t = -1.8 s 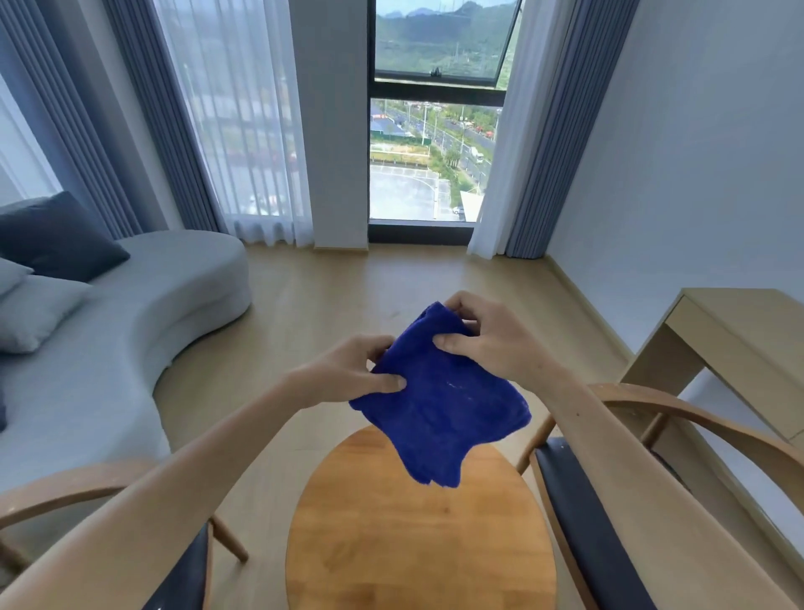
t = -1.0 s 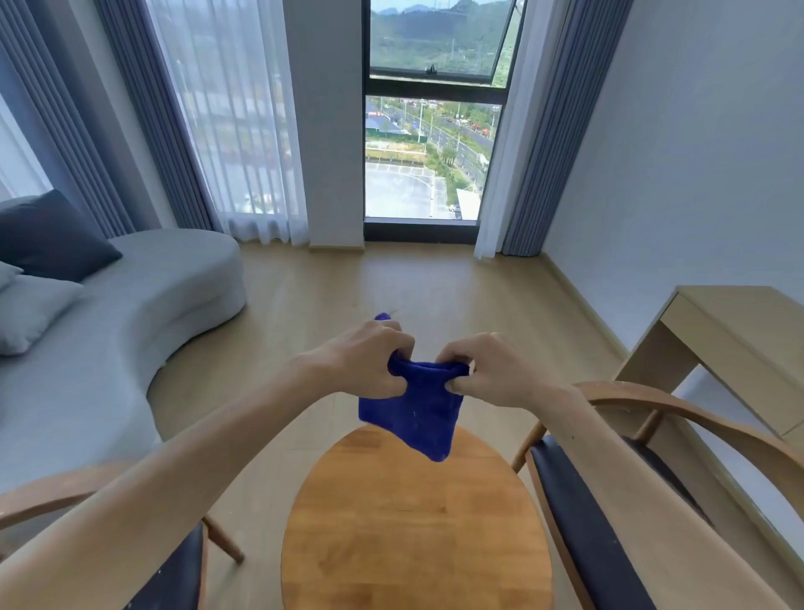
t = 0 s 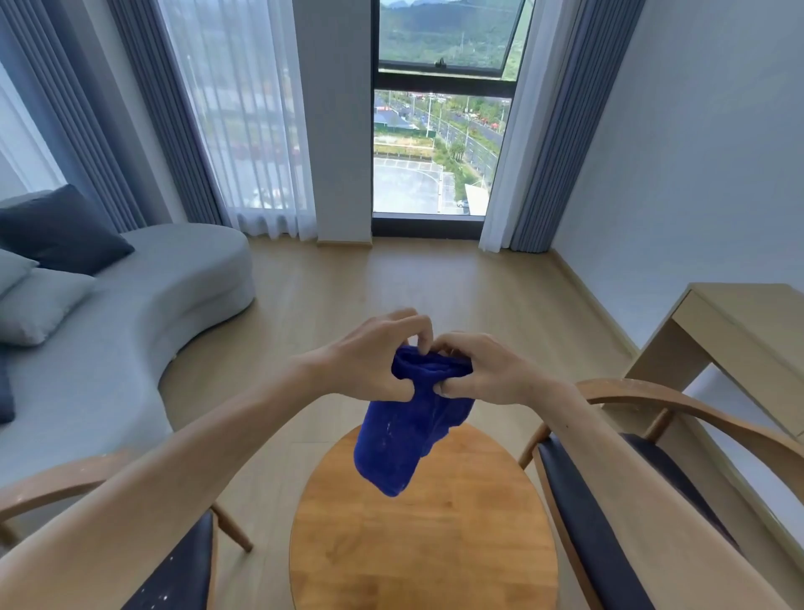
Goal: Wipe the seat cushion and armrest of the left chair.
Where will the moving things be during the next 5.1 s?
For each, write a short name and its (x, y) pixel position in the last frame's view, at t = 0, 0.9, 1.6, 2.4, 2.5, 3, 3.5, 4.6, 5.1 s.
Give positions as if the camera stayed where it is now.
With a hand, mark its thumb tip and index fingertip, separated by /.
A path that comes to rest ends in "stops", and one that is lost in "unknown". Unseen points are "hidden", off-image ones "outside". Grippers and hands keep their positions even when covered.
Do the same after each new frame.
blue cleaning cloth: (408, 418) (236, 410) outside outside outside outside (73, 555) outside (78, 540)
left hand: (411, 382)/(422, 359) (216, 369)/(214, 333) outside outside outside outside outside outside outside
right hand: (435, 382)/(423, 360) (244, 420)/(245, 366) outside outside outside outside/(4, 587) (81, 567)/(79, 540) outside (70, 563)/(66, 539)

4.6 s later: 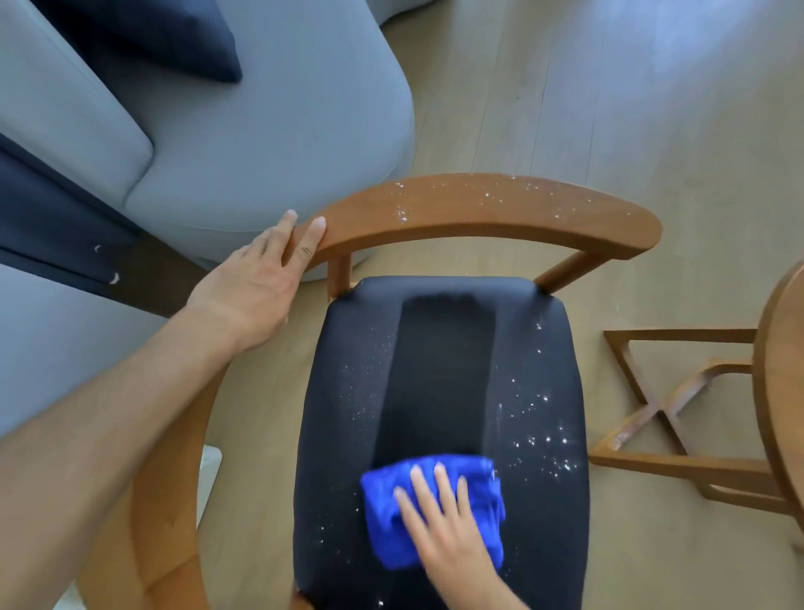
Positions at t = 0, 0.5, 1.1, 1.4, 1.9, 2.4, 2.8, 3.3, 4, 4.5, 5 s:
blue cleaning cloth: (432, 507) (413, 294) (403, 386) (489, 362) (504, 366) (543, 596) (537, 321) (512, 448) (346, 547) (351, 501) (394, 539)
left hand: (279, 278)/(314, 205) (280, 276)/(315, 206) (280, 278)/(315, 208) (273, 279)/(314, 208) (275, 280)/(313, 209) (283, 279)/(315, 211) (283, 280)/(315, 210) (281, 281)/(315, 208) (281, 271)/(316, 205) (280, 277)/(314, 207) (269, 306)/(294, 231)
right hand: (432, 500)/(415, 485) (413, 322)/(393, 286) (443, 400)/(407, 369) (500, 390)/(480, 361) (543, 387)/(512, 346) outside/(521, 599) (574, 350)/(559, 313) (550, 453)/(519, 416) (348, 572)/(335, 557) (367, 547)/(342, 510) (438, 540)/(392, 510)

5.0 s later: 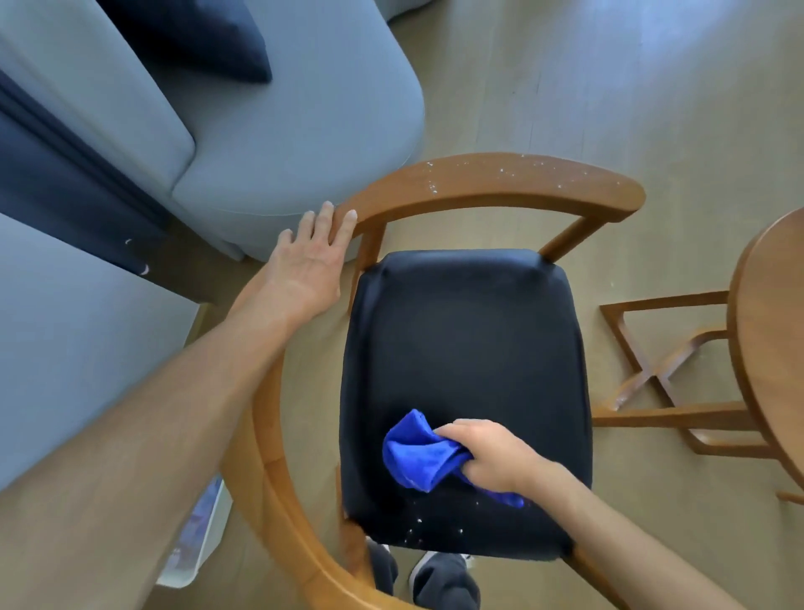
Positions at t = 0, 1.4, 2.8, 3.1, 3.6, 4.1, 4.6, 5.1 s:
blue cleaning cloth: (433, 457) (433, 484) (614, 512) (442, 475) (551, 525) (465, 531) (558, 397) (524, 432)
left hand: (327, 266)/(348, 203) (292, 378)/(269, 321) (307, 405)/(292, 353) (307, 409)/(292, 357) stops
right hand: (470, 455)/(430, 436) (440, 511)/(422, 474) (634, 525)/(585, 517) (466, 501)/(431, 476) (571, 551)/(535, 559) (493, 574)/(459, 585) (552, 404)/(551, 371) (540, 444)/(513, 424)

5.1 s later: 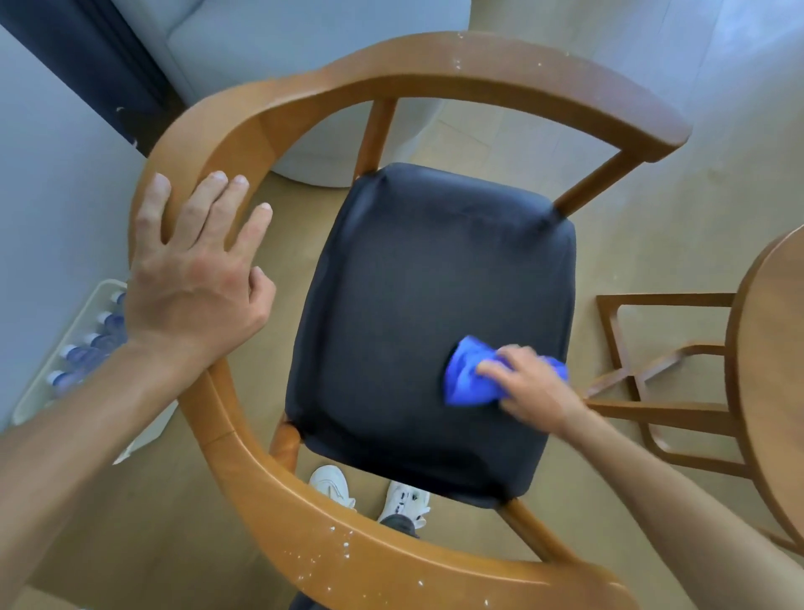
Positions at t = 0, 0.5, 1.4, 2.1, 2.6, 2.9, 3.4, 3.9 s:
blue cleaning cloth: (490, 375) (396, 402) (510, 220) (528, 228) (377, 317) (359, 221) (391, 186) (425, 316)
left hand: (250, 256)/(246, 196) (253, 229)/(260, 167) (251, 150)/(294, 90) (247, 152)/(291, 90) (256, 146)/(297, 83) (266, 134)/(305, 68) (271, 138)/(309, 64) (256, 142)/(298, 80)
right hand: (504, 391)/(481, 364) (406, 426)/(388, 400) (495, 219)/(524, 196) (510, 235)/(539, 210) (398, 323)/(368, 303) (350, 246)/(350, 213) (395, 199)/(382, 164) (445, 323)/(415, 304)

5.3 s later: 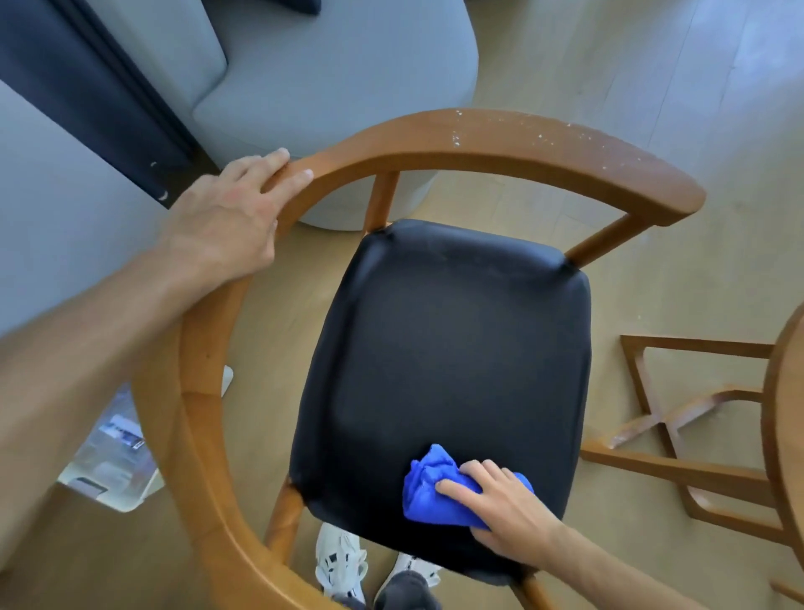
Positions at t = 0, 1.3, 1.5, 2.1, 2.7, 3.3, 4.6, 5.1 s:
blue cleaning cloth: (452, 491) (219, 536) outside outside outside outside outside hidden
left hand: (272, 214)/(300, 157) (197, 411)/(213, 366) (235, 462)/(238, 415) (262, 505)/(257, 459) (260, 501)/(252, 454) (256, 498)/(256, 452) outside unknown
right hand: (480, 532)/(445, 488) (182, 590)/(212, 516) outside outside outside outside outside unknown

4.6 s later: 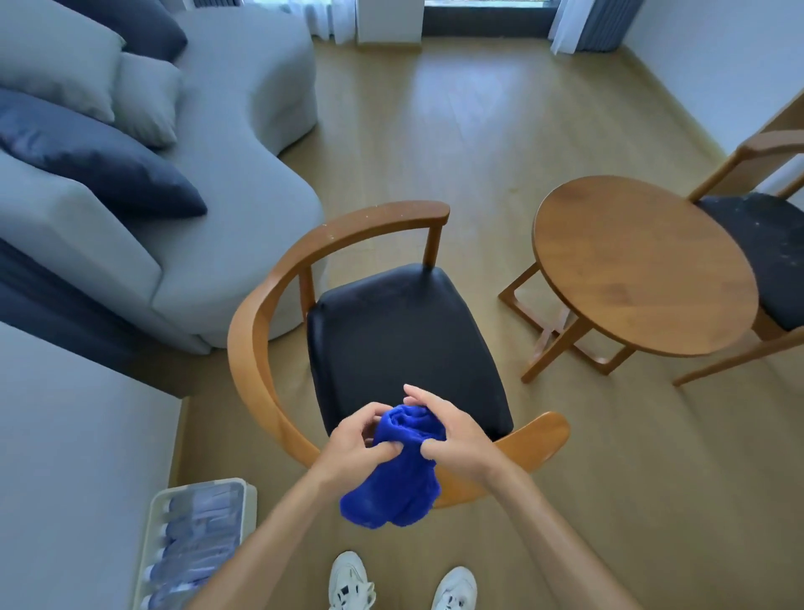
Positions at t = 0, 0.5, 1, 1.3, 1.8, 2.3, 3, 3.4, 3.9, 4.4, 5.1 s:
blue cleaning cloth: (398, 468) (461, 312) (478, 270) (501, 204) (524, 196) (496, 226) (483, 291) (503, 294) (519, 270) (564, 261) (596, 268)
left hand: (400, 444)/(404, 423) (442, 292)/(457, 250) (463, 160)/(464, 191) (237, 68)/(251, 95) (279, 99)/(309, 114) (301, 138)/(306, 174) (402, 207)/(410, 214) (472, 206)/(482, 217) (435, 227)/(461, 217) (508, 261)/(522, 188) (526, 312)/(507, 251)
right hand: (425, 448)/(402, 389) (484, 273)/(467, 249) (521, 184)/(493, 144) (661, 138)/(629, 137) (718, 94)/(689, 97) (702, 111)/(677, 126) (570, 192)/(566, 204) (514, 186)/(508, 194) (577, 178)/(516, 156) (613, 158)/(556, 144) (652, 162)/(599, 146)

